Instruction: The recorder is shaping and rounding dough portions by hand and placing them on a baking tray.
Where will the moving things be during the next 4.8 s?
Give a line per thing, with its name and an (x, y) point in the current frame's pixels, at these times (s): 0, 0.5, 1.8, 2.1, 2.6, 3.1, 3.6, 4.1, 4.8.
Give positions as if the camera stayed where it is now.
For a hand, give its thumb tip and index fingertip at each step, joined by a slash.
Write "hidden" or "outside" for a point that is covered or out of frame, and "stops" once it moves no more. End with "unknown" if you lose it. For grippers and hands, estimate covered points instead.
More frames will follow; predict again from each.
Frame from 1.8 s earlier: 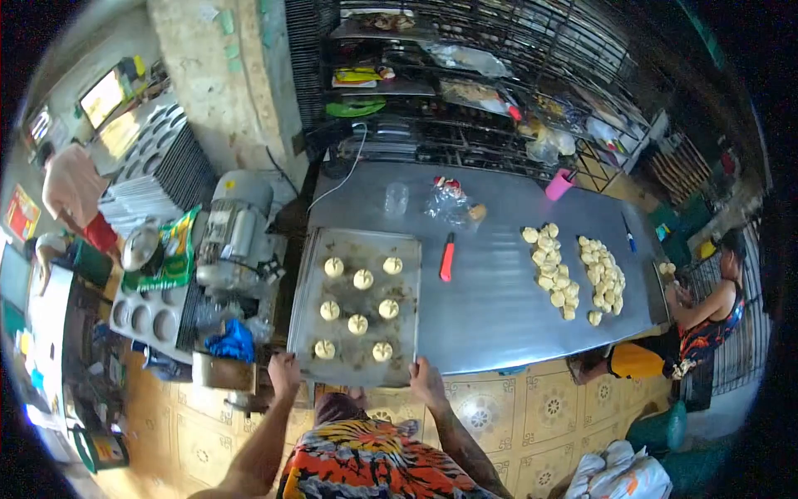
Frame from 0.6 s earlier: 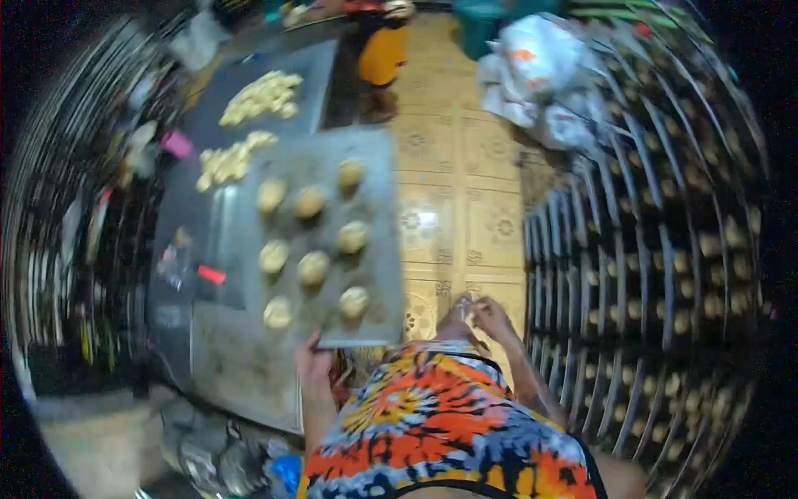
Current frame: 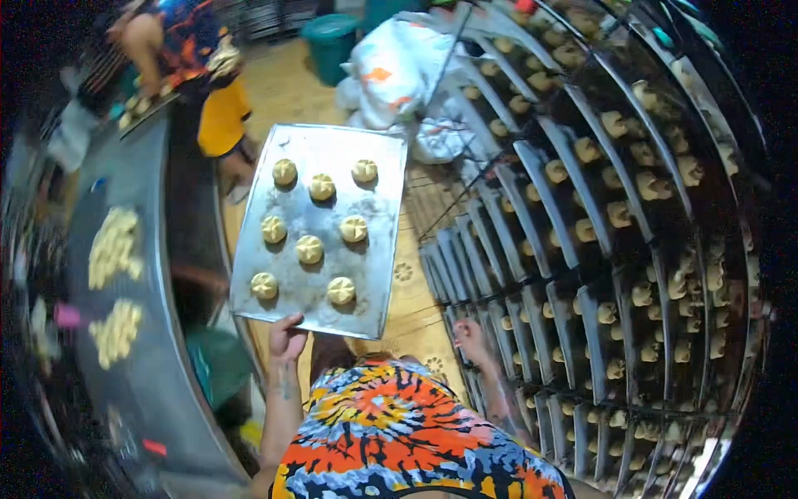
metal baking tray with eight scored buns: (320, 230) (411, 134) (455, 141) (459, 127) (458, 123) hidden hidden hidden hidden
left hand: (297, 319)/(295, 307) (351, 208)/(362, 201) (469, 177)/(469, 177) (469, 170)/(465, 173) (451, 168)/(446, 178) (254, 358)/(256, 356) (177, 431)/(168, 449) (155, 400)/(151, 410) (218, 454)/(221, 451)
right hand: (462, 346)/(461, 344) (407, 250)/(391, 238) (426, 105)/(393, 119) (487, 106)/(454, 108) (472, 138)/(444, 147) (311, 246)/(312, 253) (143, 316)/(134, 314) (115, 330)/(109, 331) (165, 371)/(167, 367)

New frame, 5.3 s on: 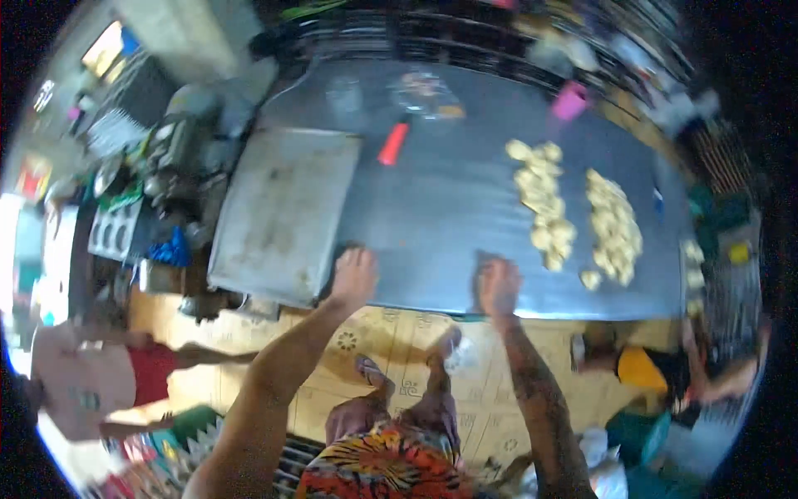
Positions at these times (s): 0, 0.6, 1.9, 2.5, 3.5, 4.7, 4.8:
left hand: (370, 267)/(371, 254) (400, 212)/(396, 201) (386, 251)/(384, 244) (394, 206)/(389, 201) (398, 196)/(399, 201) (418, 207)/(412, 186) (422, 218)/(420, 195)
right hand: (485, 273)/(489, 261) (494, 218)/(494, 208) (489, 266)/(488, 254) (481, 219)/(482, 212) (482, 208)/(482, 194) (456, 183)/(465, 168) (454, 186)/(462, 169)

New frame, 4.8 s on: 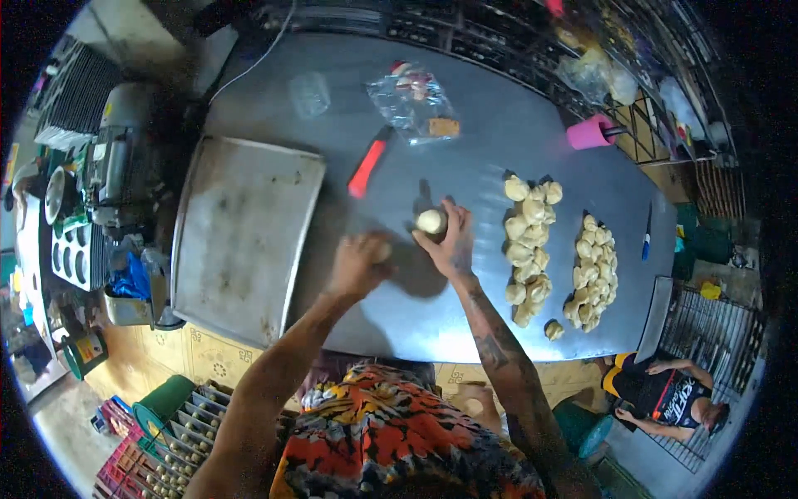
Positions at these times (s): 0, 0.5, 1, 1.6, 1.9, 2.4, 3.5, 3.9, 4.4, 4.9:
pale dough ball: (379, 251) (210, 176) stops
pale dough ball: (430, 221) (275, 184) (271, 189) stops
pale dough ball: hidden hidden hidden (451, 209) (404, 233) (326, 275) hidden hidden hidden hidden
left hand: (384, 260)/(385, 235) (228, 183)/(218, 165) (256, 224)/(248, 204) (478, 217)/(485, 205) (329, 298)/(327, 290) (331, 288)/(329, 275) (350, 237)/(348, 224) (348, 257)/(345, 244) (355, 247)/(355, 242) (359, 239)/(355, 234)
right hand: (425, 225)/(438, 207) (287, 202)/(291, 178) (494, 238)/(514, 221) (518, 305)/(518, 298) (456, 336)/(462, 334) (445, 294)/(449, 284) (427, 259)/(431, 247) (435, 277)/(439, 264) (449, 261)/(451, 246) (446, 250)/(448, 237)

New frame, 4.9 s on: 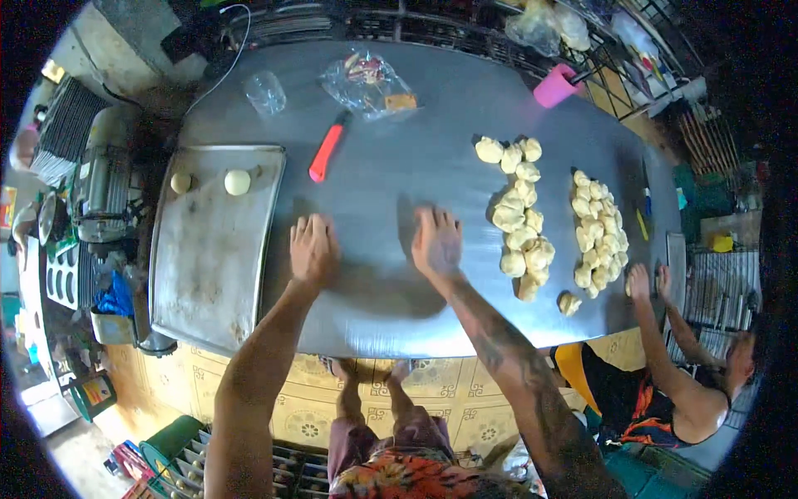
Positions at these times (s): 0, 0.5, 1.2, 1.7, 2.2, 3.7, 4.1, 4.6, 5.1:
pale dough ball: hidden hidden hidden hidden (342, 216) (179, 243) stops
pale dough ball: hidden hidden hidden (402, 225) (389, 196) (235, 247) stops
left hand: (330, 231)/(326, 227) (326, 222)/(324, 219) (331, 236)/(325, 236) (337, 233)/(334, 228) (355, 225)/(348, 205) (55, 206)/(53, 210) unknown
right hand: (425, 230)/(423, 214) (419, 221)/(417, 206) (414, 238)/(413, 224) (398, 215)/(396, 201) (391, 198)/(399, 179) (373, 390)/(374, 377) (366, 389)/(367, 374) (336, 402)/(339, 392) (386, 383)/(393, 373)

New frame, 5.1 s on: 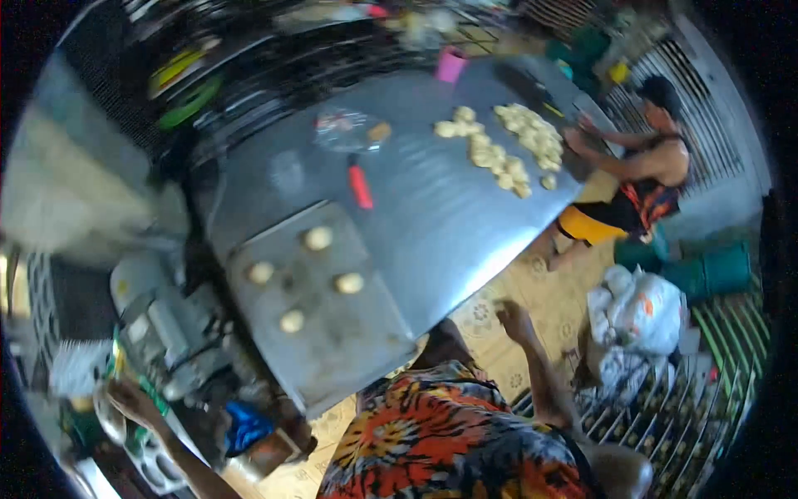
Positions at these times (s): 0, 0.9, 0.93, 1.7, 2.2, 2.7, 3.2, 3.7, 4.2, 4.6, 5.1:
pale dough ball: (445, 128) (449, 163) (438, 174) hidden hidden (427, 291) hidden hidden hidden hidden (413, 289)
left hand: (121, 389)/(115, 382) (442, 168)/(435, 159) (436, 179)/(432, 172) (420, 284)/(412, 279) (415, 288)/(409, 284) (413, 282)/(408, 277) (400, 281)/(397, 275) (397, 284)/(391, 278) (397, 281)/(393, 276) (404, 283)/(402, 281) (395, 277)/(392, 277)
right hand: (496, 308)/(494, 299) (479, 184)/(481, 170) (472, 182)/(474, 169) (482, 234)/(479, 228) (482, 233)/(478, 225) (483, 230)/(478, 222) (479, 230)/(475, 220) (478, 225)/(474, 216) (477, 221)/(472, 213) (480, 227)/(477, 222) (470, 220)/(467, 214)

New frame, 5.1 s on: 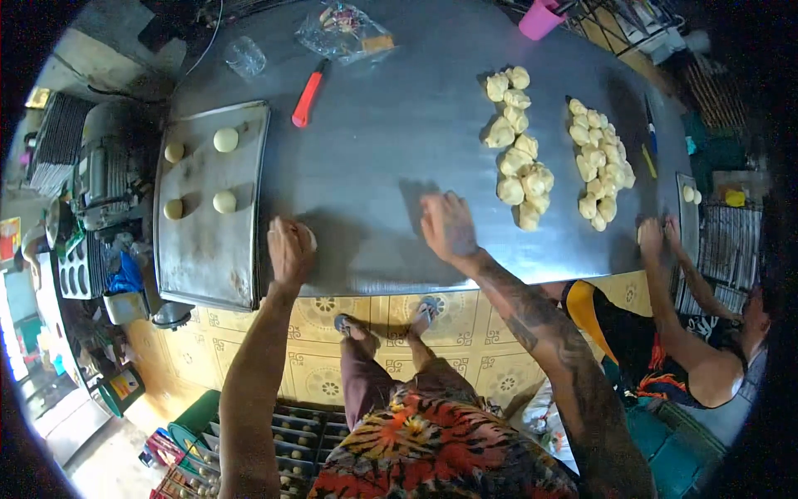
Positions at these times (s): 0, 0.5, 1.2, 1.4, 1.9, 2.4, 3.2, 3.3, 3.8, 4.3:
red-handled knife: (308, 96) (308, 96) (308, 96) (308, 96) (308, 96) (308, 96) (333, 115) (332, 134) (244, 301) (244, 296)
pale dough ball: (224, 201) (224, 201) (224, 201) (224, 201) (224, 201) (230, 195) (214, 188) stops
pale dough ball: (307, 238) (316, 213) (331, 173) (336, 162) (188, 258) (183, 258) (176, 258) stops
pale dough ball: hidden hidden hidden (390, 132) (250, 254) (223, 256) (223, 256) (223, 261) (215, 260) (225, 257)
left hand: (302, 213)/(299, 212) (322, 181)/(315, 180) (362, 152)/(350, 144) (350, 166)/(334, 147) (206, 253)/(194, 241) (193, 223)/(176, 208) (225, 265)/(216, 245) (237, 273)/(228, 250) (227, 270)/(224, 249) (229, 263)/(232, 247)
right hand: (431, 201)/(428, 190) (427, 181)/(426, 169) (382, 138)/(379, 119) (391, 147)/(403, 116) (266, 267)/(263, 241) (245, 214)/(243, 182) (334, 100)/(335, 86) (326, 118)/(329, 103) (247, 283)/(244, 254) (247, 284)/(234, 258)

